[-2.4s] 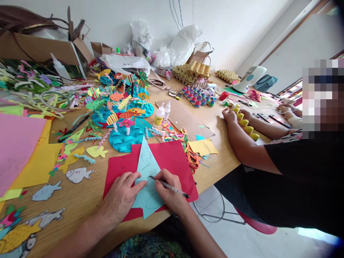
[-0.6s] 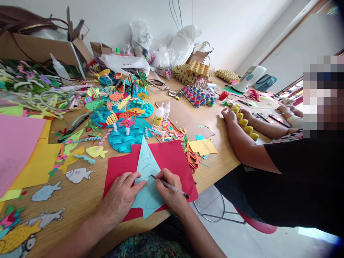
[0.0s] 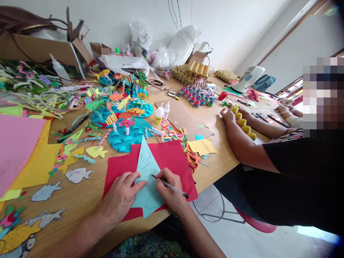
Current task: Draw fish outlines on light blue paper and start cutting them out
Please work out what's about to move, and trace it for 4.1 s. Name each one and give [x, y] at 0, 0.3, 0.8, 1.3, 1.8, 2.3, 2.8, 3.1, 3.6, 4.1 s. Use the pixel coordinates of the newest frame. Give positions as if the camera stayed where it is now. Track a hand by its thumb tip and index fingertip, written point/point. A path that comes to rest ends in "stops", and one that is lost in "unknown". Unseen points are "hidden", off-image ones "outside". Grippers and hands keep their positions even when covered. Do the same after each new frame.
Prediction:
black pen: [170, 186] [171, 185] [170, 185] [170, 185] [169, 185] [183, 189] [175, 193] [172, 192] stops
left hand: [133, 186]/[146, 181] [132, 186]/[146, 181] [132, 186]/[146, 181] [133, 186]/[146, 181] [132, 186]/[145, 182] [132, 185]/[145, 182] [135, 194]/[148, 189] stops
right hand: [159, 180]/[157, 181] [160, 180]/[157, 180] [159, 180]/[157, 181] [159, 180]/[157, 181] [158, 180]/[155, 181] [168, 182]/[166, 183] [162, 187]/[158, 187] stops

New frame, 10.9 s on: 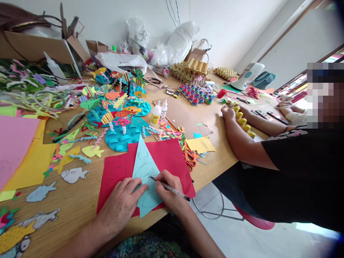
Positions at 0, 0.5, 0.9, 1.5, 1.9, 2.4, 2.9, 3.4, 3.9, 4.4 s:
black pen: [170, 188] [171, 189] [170, 187] [171, 188] [170, 188] [178, 190] [175, 198] [174, 199] [175, 200] [178, 197]
left hand: [133, 193]/[147, 186] [133, 193]/[147, 186] [133, 192]/[147, 186] [133, 192]/[147, 186] [133, 192]/[147, 186] [134, 192]/[145, 190] [134, 194]/[144, 192] stops
right hand: [159, 182]/[156, 183] [159, 182]/[156, 183] [159, 181]/[156, 182] [159, 182]/[156, 183] [159, 182]/[156, 182] [164, 184]/[161, 184] [162, 195]/[159, 195] [161, 195]/[157, 195] [163, 195]/[159, 195] [164, 194]/[160, 194]

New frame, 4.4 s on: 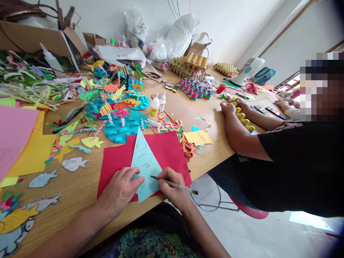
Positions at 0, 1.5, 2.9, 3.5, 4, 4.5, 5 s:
left hand: [134, 182]/[142, 181] [132, 182]/[145, 181] [135, 182]/[145, 182] [139, 185]/[149, 182] stops

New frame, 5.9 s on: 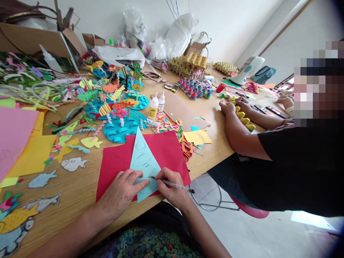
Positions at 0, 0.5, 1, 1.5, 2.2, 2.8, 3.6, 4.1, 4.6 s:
black pen: [173, 184] [178, 183] [186, 187] [183, 187] [169, 170] [156, 168] stops
left hand: [138, 184]/[149, 181] [134, 183]/[144, 183] [125, 173]/[135, 172] [118, 191]/[132, 187] [125, 179]/[137, 177] [127, 178]/[137, 175] stops
right hand: [160, 181]/[157, 182] [164, 181]/[161, 182] [171, 174]/[168, 174] [168, 175]/[165, 174] [154, 164]/[152, 163] [144, 163]/[141, 164] [145, 165]/[142, 166] [150, 168]/[145, 169] [147, 166]/[144, 166]

